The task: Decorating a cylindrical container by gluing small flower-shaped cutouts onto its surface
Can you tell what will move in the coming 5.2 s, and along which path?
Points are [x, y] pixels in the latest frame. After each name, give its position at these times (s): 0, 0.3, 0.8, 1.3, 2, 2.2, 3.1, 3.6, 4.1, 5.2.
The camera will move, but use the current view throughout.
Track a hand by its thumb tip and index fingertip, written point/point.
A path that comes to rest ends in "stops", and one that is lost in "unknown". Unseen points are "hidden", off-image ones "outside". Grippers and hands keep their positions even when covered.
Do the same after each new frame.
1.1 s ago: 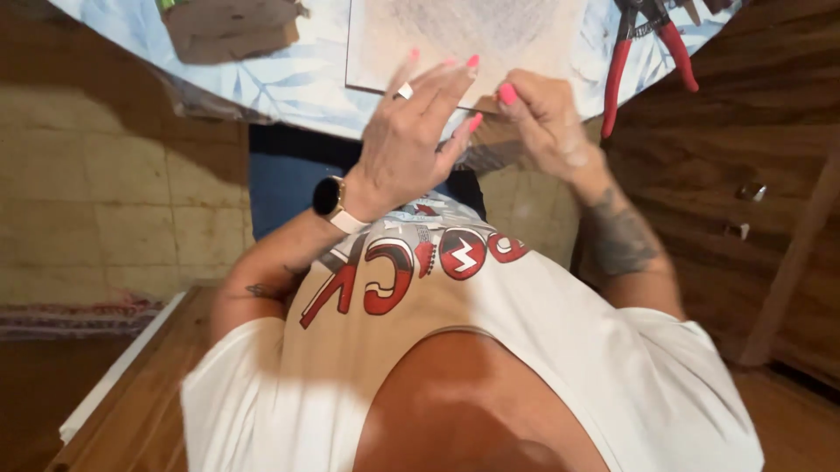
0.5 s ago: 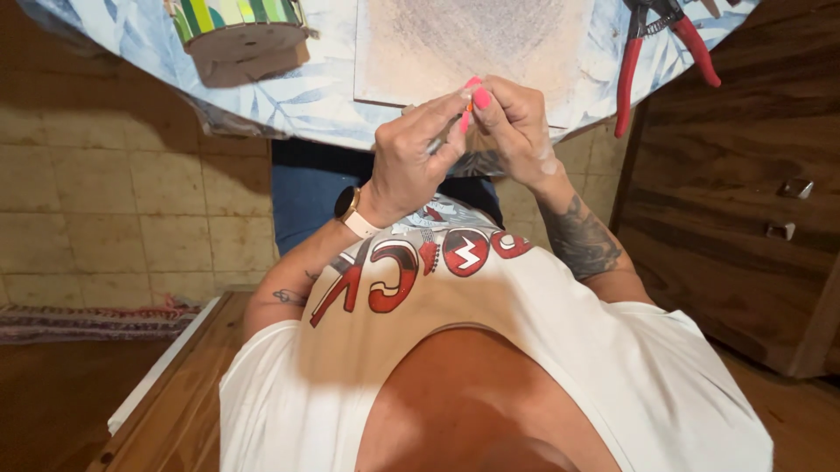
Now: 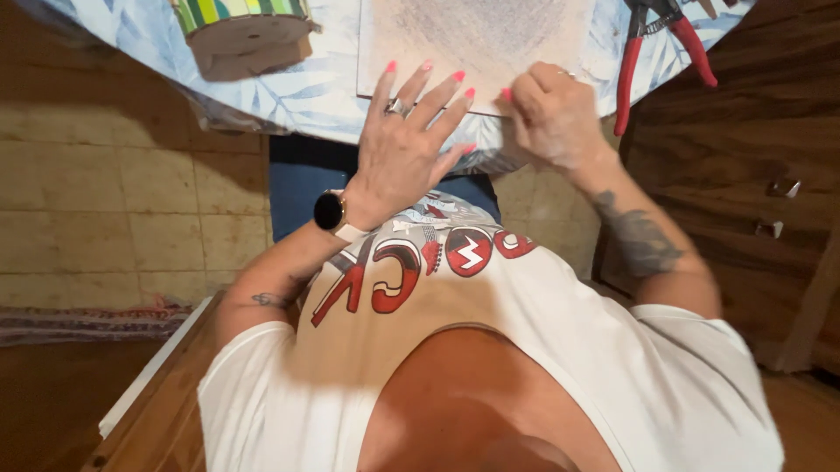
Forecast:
small orange mosaic tile piece: hidden hidden hidden [483, 103] [483, 109] [483, 105] [452, 35] [455, 55] [458, 79] [466, 90]
left hand: [474, 145]/[470, 96] [461, 170]/[456, 109] [479, 158]/[472, 98] [475, 121]/[474, 93] [475, 118]/[478, 103] [482, 122]/[485, 101] [452, 152]/[453, 111] [454, 127]/[451, 89] [456, 91]/[457, 65] [456, 108]/[453, 79]
right hand: [505, 93]/[525, 108] [442, 34]/[460, 42] [595, 85]/[603, 104] [497, 91]/[484, 127] [487, 102]/[480, 138] [493, 100]/[483, 126] [483, 0]/[509, 23] [462, 28]/[472, 47] [467, 65]/[461, 98] [474, 89]/[462, 111]

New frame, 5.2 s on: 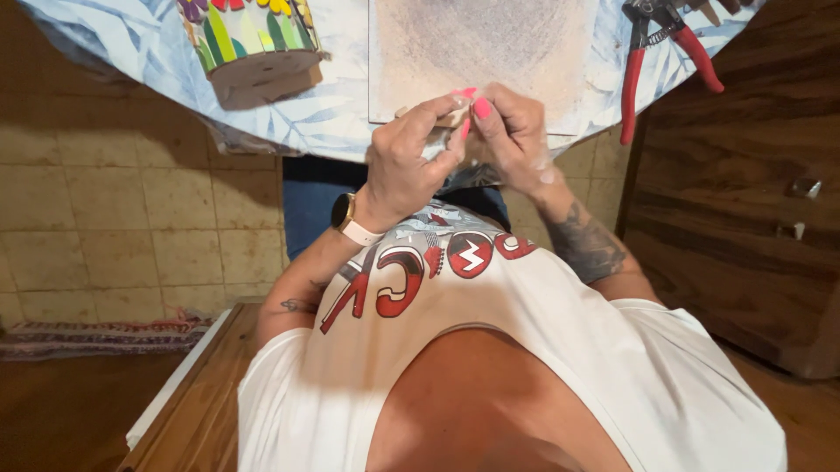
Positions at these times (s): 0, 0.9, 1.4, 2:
left hand: [459, 126]/[455, 99] [469, 159]/[451, 107] [459, 128]/[460, 104] [449, 131]/[458, 105]
right hand: [476, 107]/[466, 127] [547, 115]/[572, 101] [472, 115]/[452, 122] [460, 114]/[455, 128]

